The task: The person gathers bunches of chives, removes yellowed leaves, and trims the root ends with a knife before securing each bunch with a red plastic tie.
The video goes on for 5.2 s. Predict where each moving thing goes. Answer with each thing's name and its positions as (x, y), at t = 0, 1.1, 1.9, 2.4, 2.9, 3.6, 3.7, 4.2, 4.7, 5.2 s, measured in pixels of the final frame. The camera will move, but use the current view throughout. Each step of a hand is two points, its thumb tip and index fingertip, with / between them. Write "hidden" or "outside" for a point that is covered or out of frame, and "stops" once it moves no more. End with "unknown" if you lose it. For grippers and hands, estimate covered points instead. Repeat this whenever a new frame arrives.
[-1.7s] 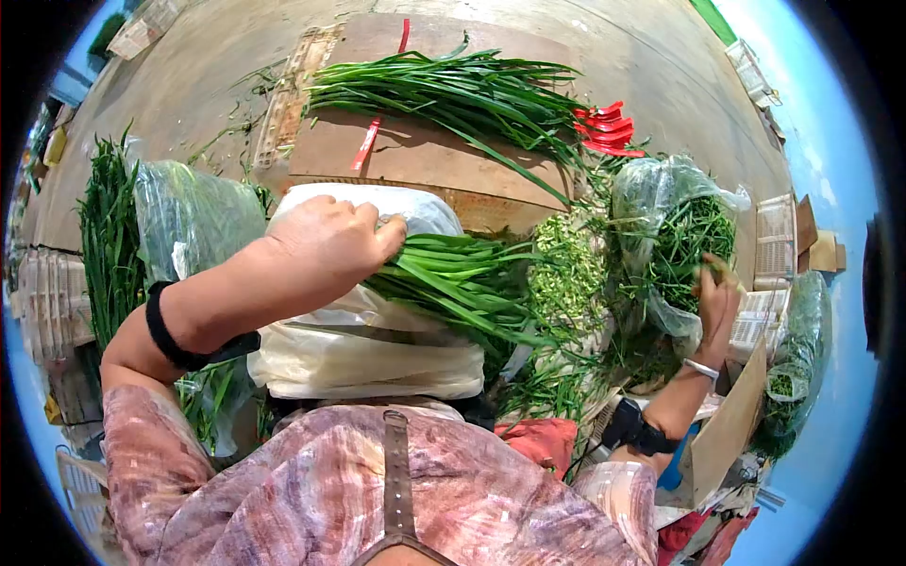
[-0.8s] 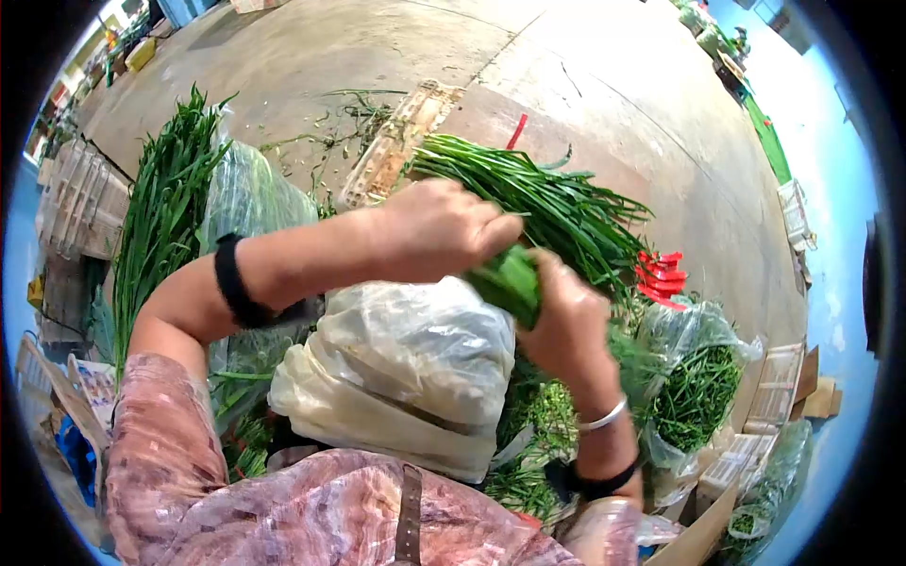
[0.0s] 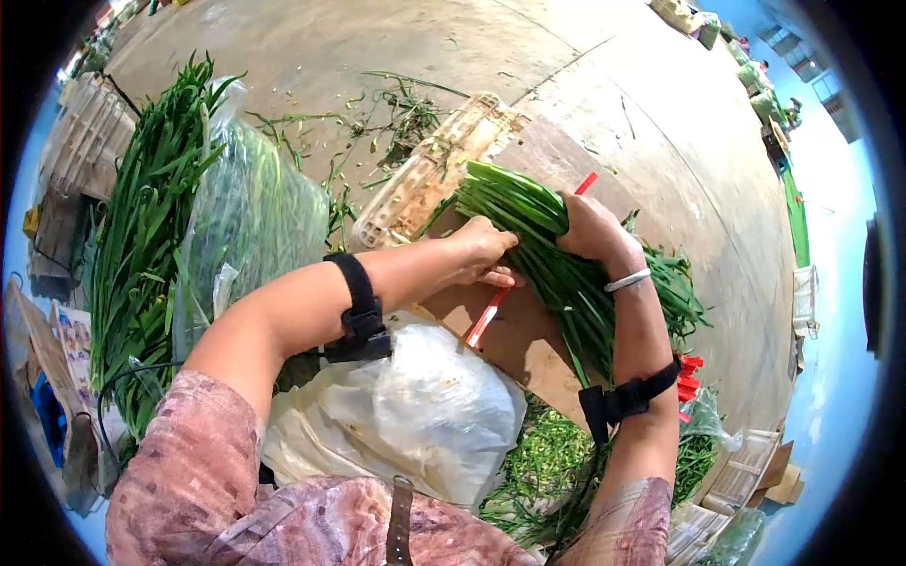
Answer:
bunch of green chives: (563, 238) (576, 278) hidden hidden hidden hidden hidden hidden hidden hidden
left hand: (522, 234)/(519, 240) (539, 259)/(509, 246) (64, 381)/(72, 370) unknown
right hand: (563, 232)/(561, 200) (567, 196)/(569, 168) (91, 408)/(76, 388) unknown

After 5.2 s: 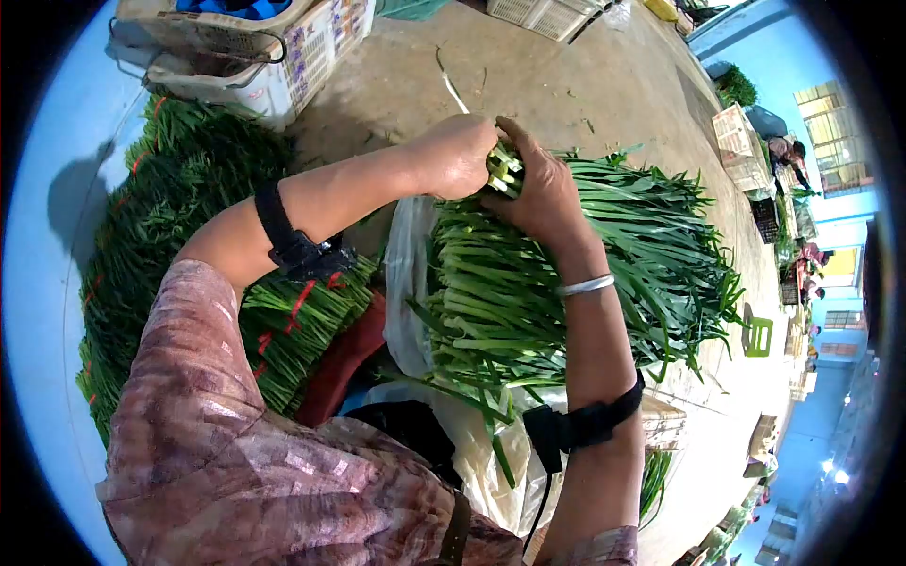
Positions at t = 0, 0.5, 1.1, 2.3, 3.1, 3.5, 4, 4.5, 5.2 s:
bunch of green chives: (504, 170) (511, 172) (517, 196) (579, 217) (671, 308) (690, 359) (743, 438) outside outside
left hand: (474, 163)/(479, 156) (477, 172)/(478, 153) (487, 215)/(489, 192) (470, 240)/(476, 189) (535, 293)/(579, 176) (554, 322)/(604, 234) (554, 292)/(597, 215) (548, 236)/(592, 188) outside
right hand: (486, 200)/(504, 116) (495, 187)/(509, 131) (505, 211)/(507, 163) (583, 215)/(590, 195) (715, 314)/(741, 292) (728, 401)/(752, 375) (790, 530)/(805, 503) unknown

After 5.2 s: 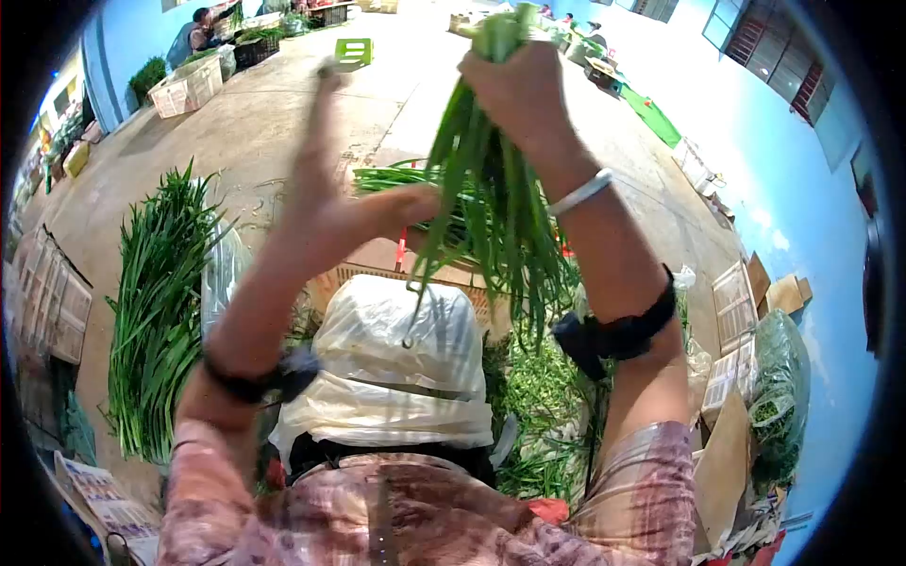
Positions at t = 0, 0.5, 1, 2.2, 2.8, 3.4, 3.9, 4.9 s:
bunch of green chives: (493, 177) (469, 206) (481, 286) (535, 318) (492, 312) (456, 336) (454, 335) (462, 314)
left hand: (426, 208)/(322, 72) (408, 181)/(513, 188) (402, 284)/(509, 295) (520, 325)/(526, 312) (463, 344)/(460, 336) (409, 353)/(418, 345) (410, 361)/(415, 351) (395, 322)/(433, 279)
right hand: (471, 52)/(494, 66) (533, 52)/(524, 53) (512, 156)/(500, 154) (560, 297)/(558, 291) (600, 305)/(575, 296) (547, 376)/(545, 363) (564, 368)/(564, 358) (563, 346)/(565, 331)

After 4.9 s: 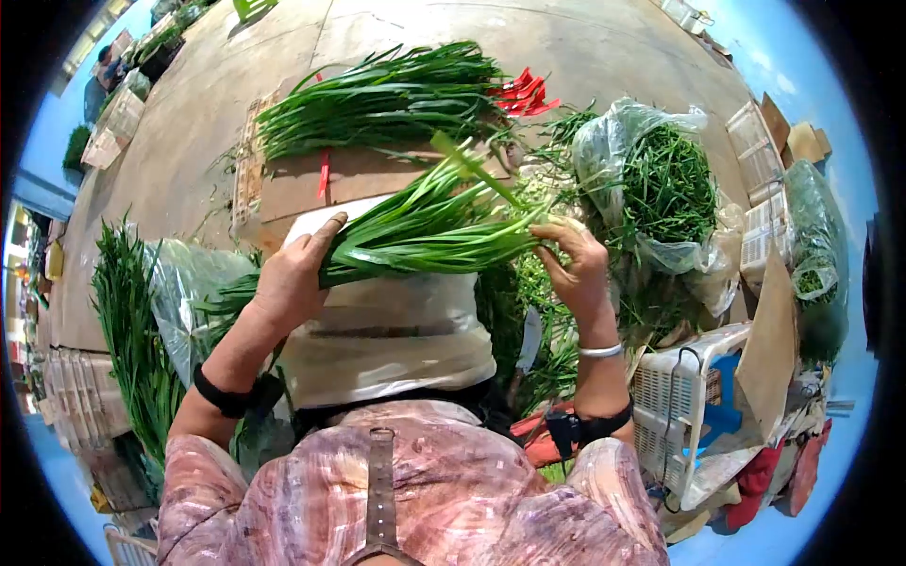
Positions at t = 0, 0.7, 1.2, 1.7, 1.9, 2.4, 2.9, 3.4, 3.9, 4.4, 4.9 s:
bunch of green chives: (396, 238) (406, 246) (405, 241) (401, 244) (404, 244) (395, 249) (396, 247) (392, 240) (388, 234) (369, 222) (349, 214)
left hand: (322, 276)/(340, 211) (342, 285)/(360, 218) (339, 278)/(361, 220) (346, 288)/(354, 222) (341, 278)/(357, 219) (342, 276)/(347, 215) (338, 274)/(351, 220) (331, 275)/(344, 212) (325, 278)/(342, 224) (324, 279)/(345, 236) (323, 279)/(335, 251)
right hand: (545, 242)/(541, 222) (591, 236)/(587, 231) (614, 229)/(644, 215) (610, 192)/(599, 187) (603, 210)/(599, 206) (511, 229)/(512, 223) (622, 202)/(642, 201) (499, 182)/(508, 179) (663, 188)/(679, 182) (487, 315)/(479, 316) (442, 226)/(454, 201)

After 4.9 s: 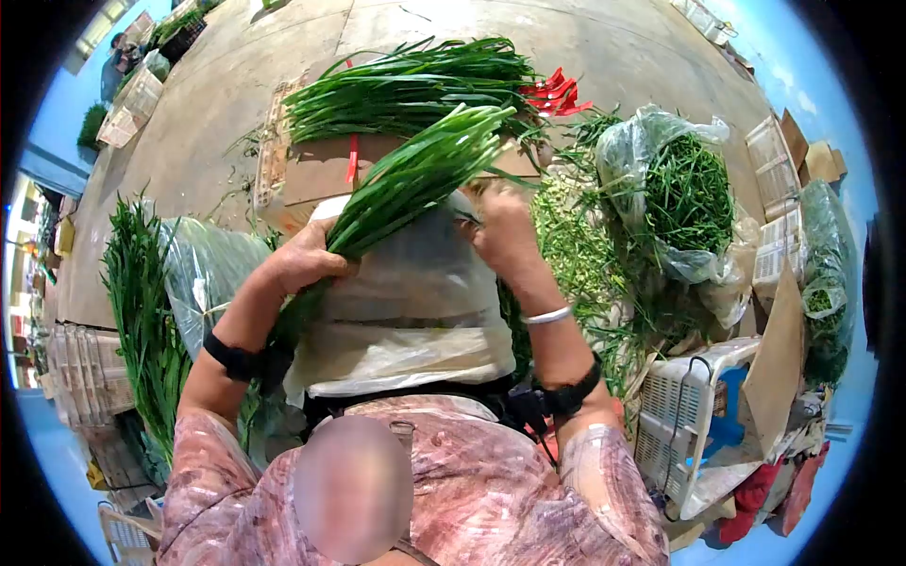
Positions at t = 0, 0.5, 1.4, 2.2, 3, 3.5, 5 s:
bunch of green chives: (382, 201) (366, 251) (294, 251) (448, 169) (464, 179) (418, 45) (534, 223)
left hand: (352, 264)/(365, 237) (334, 305)/(360, 303) (278, 194)/(359, 257) (380, 212)/(480, 224) (443, 255)/(470, 243) (381, 125)/(395, 73) (447, 239)/(465, 176)
right hand: (475, 219)/(487, 195) (636, 256)/(647, 243) (344, 213)/(341, 204) (452, 113)/(435, 110) (528, 197)/(449, 185) (384, 66)/(386, 35) (551, 234)/(515, 219)

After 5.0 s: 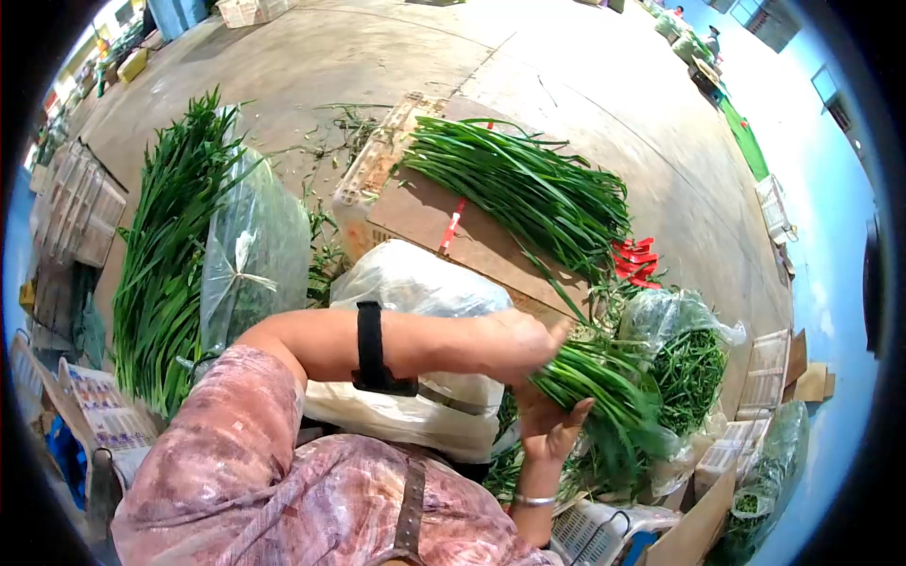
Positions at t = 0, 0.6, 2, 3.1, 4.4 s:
bunch of green chives: (580, 379) (528, 370) (530, 158) hidden hidden
left hand: (507, 354)/(549, 311) (460, 315)/(468, 301) (464, 168)/(474, 125) (534, 135)/(532, 104) (101, 401)/(96, 398)
right hand: (588, 394)/(564, 364) (451, 357)/(510, 281) (491, 158)/(492, 149) (500, 163)/(490, 139) (128, 374)/(116, 362)

